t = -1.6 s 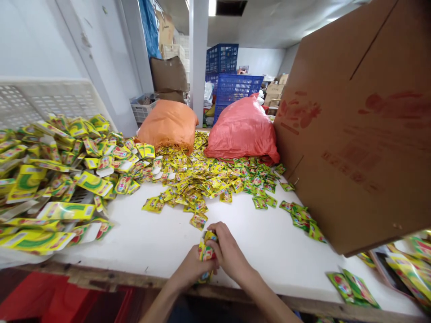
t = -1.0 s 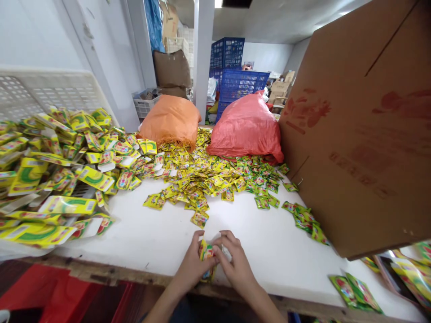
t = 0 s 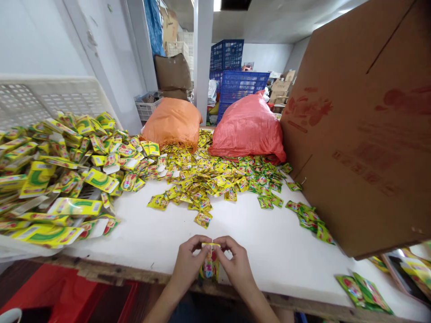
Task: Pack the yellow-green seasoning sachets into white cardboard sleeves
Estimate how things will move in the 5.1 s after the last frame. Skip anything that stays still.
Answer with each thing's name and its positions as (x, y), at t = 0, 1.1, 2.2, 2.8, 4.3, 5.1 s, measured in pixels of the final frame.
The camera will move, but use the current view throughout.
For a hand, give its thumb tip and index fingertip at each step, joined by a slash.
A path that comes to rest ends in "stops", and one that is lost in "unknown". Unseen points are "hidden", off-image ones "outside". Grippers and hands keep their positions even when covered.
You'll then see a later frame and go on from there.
yellow-green printed cardboard sleeve: hidden hidden (180, 252) (184, 256) (205, 246) (199, 251)
small bunch of green and yellow sachets: hidden hidden (268, 199) (243, 232) (208, 236) (202, 237)
left hand: (210, 244)/(212, 242) (89, 239)/(113, 219) (190, 237)/(185, 230) (194, 239)/(194, 240) (217, 260)/(221, 249) (213, 256)/(214, 242)
right hand: (215, 245)/(213, 245) (254, 253)/(253, 250) (266, 196)/(268, 199) (247, 224)/(249, 224) (211, 223)/(211, 233) (204, 235)/(201, 232)

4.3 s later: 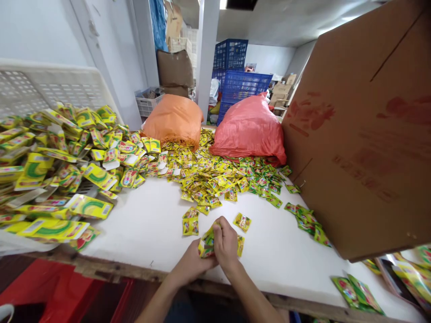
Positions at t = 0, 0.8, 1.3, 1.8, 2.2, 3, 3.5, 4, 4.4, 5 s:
yellow-green printed cardboard sleeve: (207, 247) (201, 251) (208, 252) (206, 256) (201, 259) (199, 263) hidden hidden hidden hidden
yellow-green printed cardboard sleeve: hidden hidden hidden hidden hidden hidden hidden (101, 233) (96, 235) (129, 232)
flat yellow sleeve with green arc: (54, 229) (54, 229) (54, 229) (54, 229) (54, 229) (54, 229) (96, 222) (118, 219) (139, 214) (139, 214)
left hand: (220, 261)/(223, 250) (215, 256)/(216, 243) (221, 260)/(220, 249) (212, 252)/(204, 236) (201, 247)/(201, 240) (200, 247)/(203, 245) (116, 218)/(107, 205) (95, 232)/(107, 213) (77, 243)/(105, 219) unknown
right hand: (214, 224)/(214, 234) (207, 235)/(204, 232) (211, 233)/(212, 232) (217, 253)/(216, 244) (211, 245)/(207, 237) (210, 251)/(206, 248) unknown

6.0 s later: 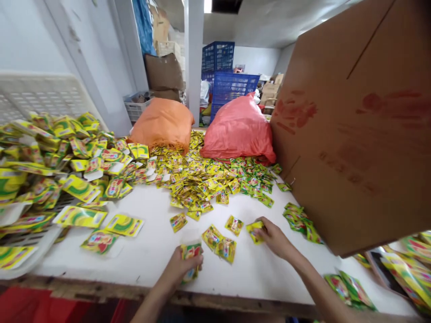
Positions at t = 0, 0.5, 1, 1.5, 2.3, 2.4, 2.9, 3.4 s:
yellow-green printed cardboard sleeve: (192, 260) (198, 263) (196, 260) (195, 257) (194, 265) (195, 265) (195, 271) (195, 272)
small bunch of yellow and green sachets: (256, 231) (208, 235) hidden hidden hidden hidden hidden hidden
left hand: (204, 256)/(201, 253) (210, 265)/(204, 264) unknown
right hand: (254, 228)/(253, 226) (210, 235)/(205, 235) (201, 259)/(197, 247) (196, 247)/(199, 240) (204, 252)/(204, 245) (205, 252)/(206, 244) (202, 255)/(197, 260) (202, 258)/(197, 255)

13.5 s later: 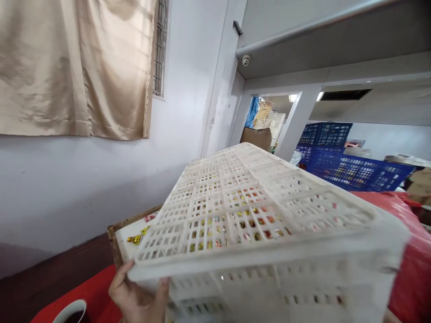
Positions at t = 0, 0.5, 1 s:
large white perforated plastic basket: (253, 229) (176, 210) (129, 196)

